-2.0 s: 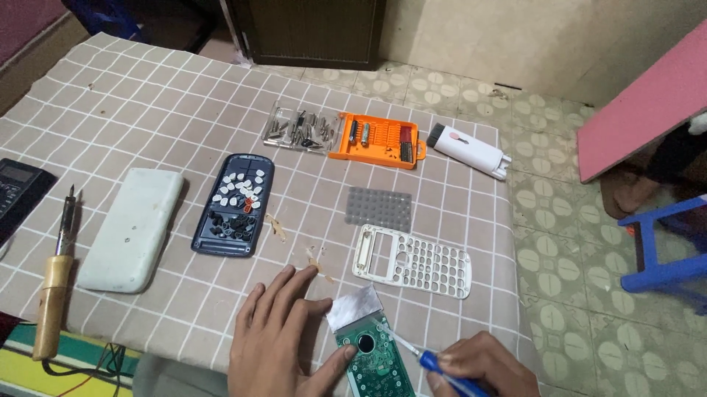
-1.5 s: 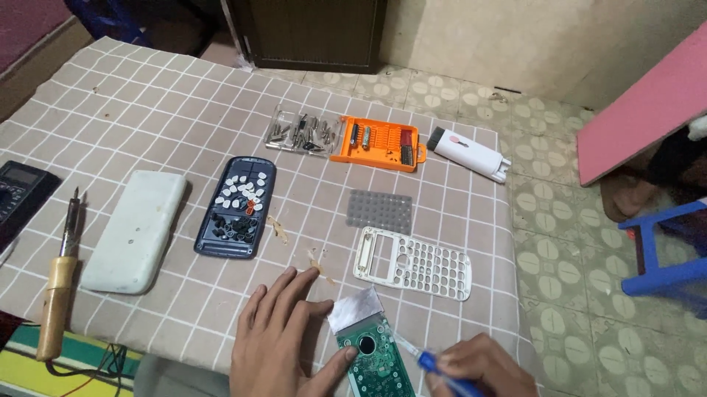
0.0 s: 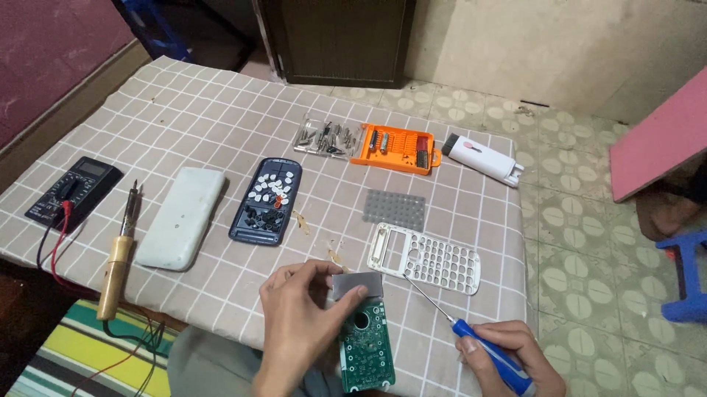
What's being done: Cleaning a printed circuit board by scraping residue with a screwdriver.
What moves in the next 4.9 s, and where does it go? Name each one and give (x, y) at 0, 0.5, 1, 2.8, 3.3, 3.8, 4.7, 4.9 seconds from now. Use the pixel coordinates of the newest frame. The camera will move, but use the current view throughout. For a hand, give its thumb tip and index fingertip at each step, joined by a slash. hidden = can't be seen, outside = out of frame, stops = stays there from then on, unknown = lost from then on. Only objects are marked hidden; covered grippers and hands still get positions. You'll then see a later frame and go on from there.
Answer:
blue-handled screwdriver: (464, 330) (461, 331) (456, 332) (453, 332) (451, 332) (450, 332) (427, 339) (426, 342)
left hand: (363, 289)/(343, 274) (352, 286)/(346, 270) (338, 291)/(344, 263) unknown
right hand: (463, 337)/(469, 333) (460, 339)/(468, 331) (458, 340)/(462, 333) (456, 337)/(463, 335) (456, 338)/(462, 334) (455, 337)/(458, 335) (426, 348)/(425, 340) (425, 345)/(426, 340)

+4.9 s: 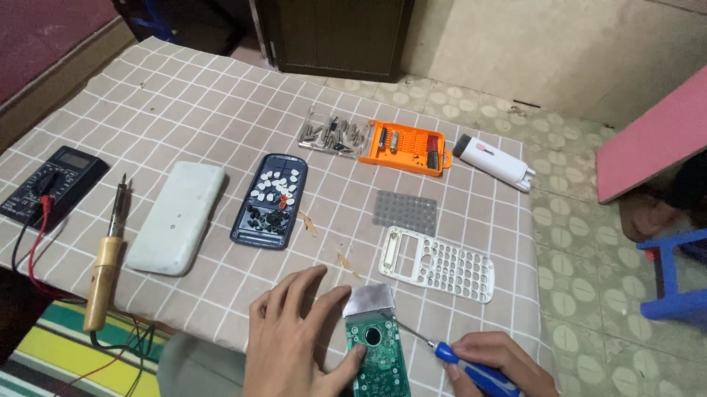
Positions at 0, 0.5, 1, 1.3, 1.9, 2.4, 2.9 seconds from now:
right hand: (445, 356)/(447, 351) (436, 358)/(436, 349) (432, 355)/(445, 349) (432, 348)/(436, 346) (430, 357)/(433, 353) (444, 348)/(447, 346) (434, 364)/(443, 360)

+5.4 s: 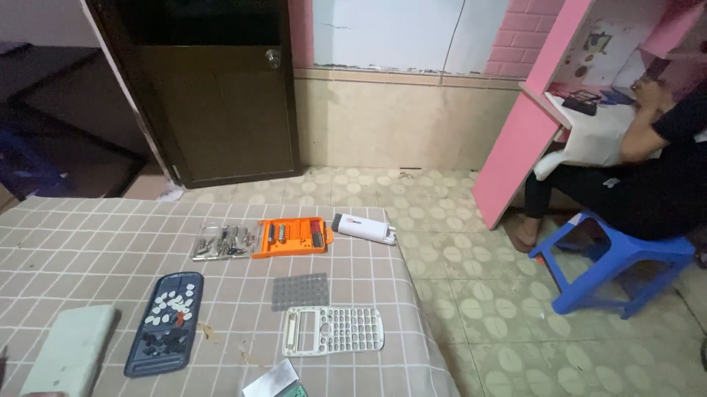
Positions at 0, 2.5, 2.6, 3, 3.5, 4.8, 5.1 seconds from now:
blue-handled screwdriver: hidden hidden hidden hidden outside (337, 356) (357, 372)
green circuit board with attached display: (285, 389) (285, 389) (285, 389) (285, 389) (285, 389) outside outside

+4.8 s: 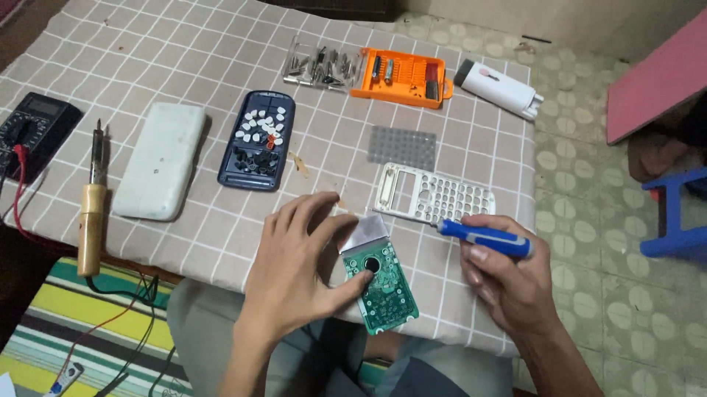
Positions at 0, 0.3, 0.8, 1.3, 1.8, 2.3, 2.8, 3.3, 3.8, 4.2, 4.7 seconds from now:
blue-handled screwdriver: (451, 228) (466, 252) (442, 249) (443, 251) (447, 244) (440, 260) (439, 255) (428, 267) (444, 257) (451, 257) (451, 264)
right hand: (470, 251)/(462, 225) (473, 238)/(482, 250) (447, 251)/(449, 251) (448, 254)/(450, 255) (453, 248)/(458, 253) (444, 268)/(443, 267) (443, 263)/(443, 262) (434, 278)/(428, 262) (443, 257)/(448, 259) (460, 268)/(453, 254) (450, 264)/(460, 271)

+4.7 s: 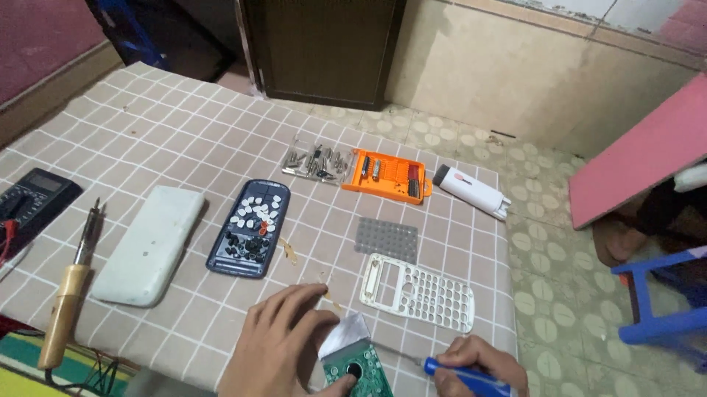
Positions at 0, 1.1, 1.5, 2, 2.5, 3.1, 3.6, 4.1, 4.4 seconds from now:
blue-handled screwdriver: (433, 366) (435, 367) (435, 363) (427, 373) (428, 366) (426, 364) (447, 372) (433, 377) (439, 382)
green circuit board with attached display: (355, 372) (359, 387) (359, 385) (360, 386) (360, 386) (361, 385) (335, 390) stops
left hand: (357, 381)/(338, 320) (353, 383)/(336, 327) (354, 383)/(336, 326) (354, 383)/(338, 325) (356, 384)/(339, 325) (357, 381)/(338, 324) (325, 370)/(344, 312) outside/(320, 323) outside/(311, 304)
right hand: (433, 366)/(442, 374) (439, 374)/(443, 376) (438, 370)/(443, 373) (430, 383)/(434, 382) (433, 378)/(435, 382) (432, 374)/(433, 378) (454, 378)/(455, 383) (437, 383)/(442, 385) (444, 383)/(454, 390)

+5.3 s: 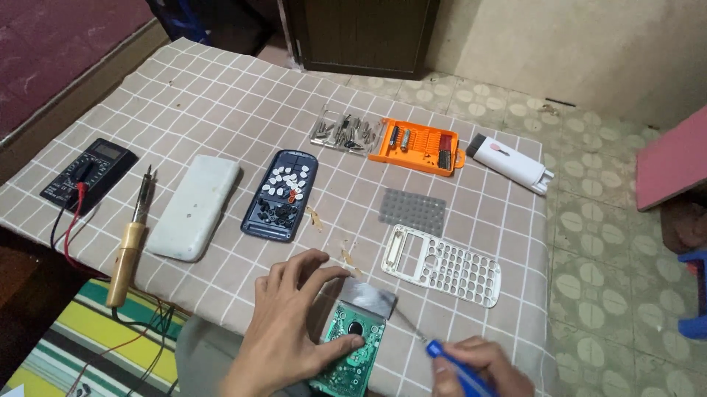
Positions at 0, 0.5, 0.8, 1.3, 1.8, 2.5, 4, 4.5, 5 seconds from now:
blue-handled screwdriver: (436, 350) (421, 366) (422, 356) (413, 359) (424, 348) (409, 364) (424, 358) (423, 354) (422, 351)
right hand: (431, 355)/(434, 354) (422, 383)/(413, 379) (418, 371)/(422, 364) (421, 354)/(423, 384) (423, 346)/(418, 375) (416, 365)/(415, 391) (422, 359)/(426, 363) unknown

